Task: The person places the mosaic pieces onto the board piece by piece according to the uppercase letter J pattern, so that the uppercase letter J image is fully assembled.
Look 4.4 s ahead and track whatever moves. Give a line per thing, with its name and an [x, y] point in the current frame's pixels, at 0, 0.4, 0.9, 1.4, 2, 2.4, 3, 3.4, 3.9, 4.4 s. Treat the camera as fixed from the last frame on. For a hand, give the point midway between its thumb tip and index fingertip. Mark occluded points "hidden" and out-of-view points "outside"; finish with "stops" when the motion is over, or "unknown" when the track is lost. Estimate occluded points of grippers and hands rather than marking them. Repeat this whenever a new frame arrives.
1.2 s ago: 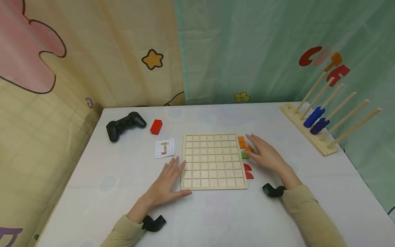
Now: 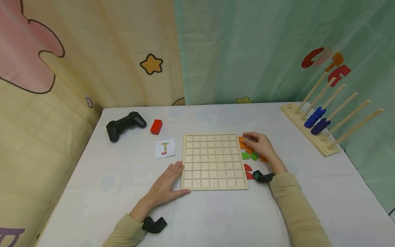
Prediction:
orange square tile: [241, 139] [242, 140] [243, 139] [233, 140] [208, 141] [203, 145] stops
right hand: [243, 137] [242, 138] [243, 138] [233, 138] [207, 138] [202, 143] [221, 139] [238, 142] [245, 149] [245, 153]

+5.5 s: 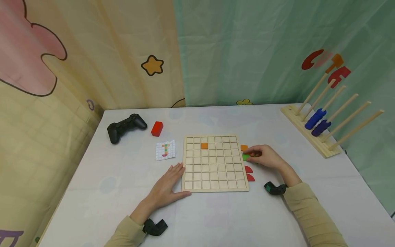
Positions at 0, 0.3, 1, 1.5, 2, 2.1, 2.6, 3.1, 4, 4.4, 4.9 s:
green square tile: [246, 157] [246, 156] [232, 145] [214, 144] stops
right hand: [245, 157] [245, 157] [232, 144] [213, 141] [211, 142] [213, 141] [233, 138] [242, 141] [244, 145] stops

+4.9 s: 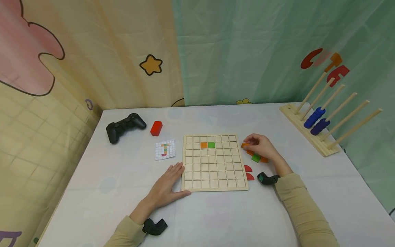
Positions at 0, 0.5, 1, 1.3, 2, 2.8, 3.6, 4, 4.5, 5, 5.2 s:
orange square tile: [244, 145] [237, 142] [221, 144] stops
orange square tile: [250, 152] [250, 152] [250, 152] [250, 152] [250, 152] [250, 152] [251, 151] [251, 150] [237, 146] [217, 148] [213, 150]
right hand: [244, 144] [236, 140] [220, 141] [218, 141] [229, 143] [249, 146] [249, 149] [248, 151] [236, 147] [217, 146] [213, 148]

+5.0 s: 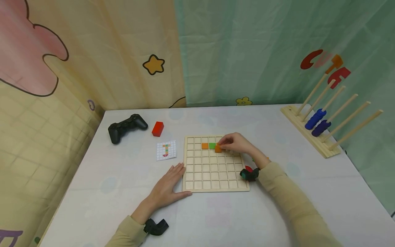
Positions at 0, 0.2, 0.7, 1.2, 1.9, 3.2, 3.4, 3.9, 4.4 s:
green square tile: [257, 160] [257, 160] [257, 160] [257, 160] [257, 160] [257, 158] [257, 158] [257, 158] [242, 154]
right hand: [218, 147] [214, 148] [216, 150] [238, 147] [251, 153] [256, 158] [256, 158] [255, 159] [242, 156]

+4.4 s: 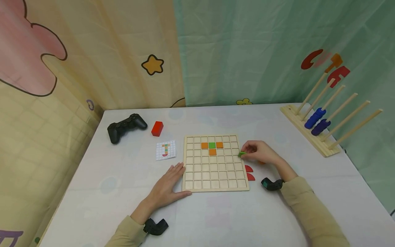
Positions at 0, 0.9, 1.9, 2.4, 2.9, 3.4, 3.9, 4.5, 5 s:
green square tile: [241, 154] [214, 157] stops
right hand: [241, 156] [213, 156] [228, 155] [247, 153] [257, 155] [260, 158] stops

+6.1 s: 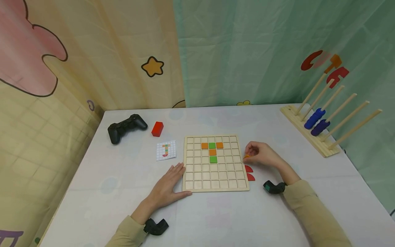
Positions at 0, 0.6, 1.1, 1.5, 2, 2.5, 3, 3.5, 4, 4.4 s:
orange square tile: [247, 157] [218, 161] [214, 165] stops
right hand: [244, 158] [217, 161] [211, 164] [211, 167] [220, 167] [239, 162] [247, 164] stops

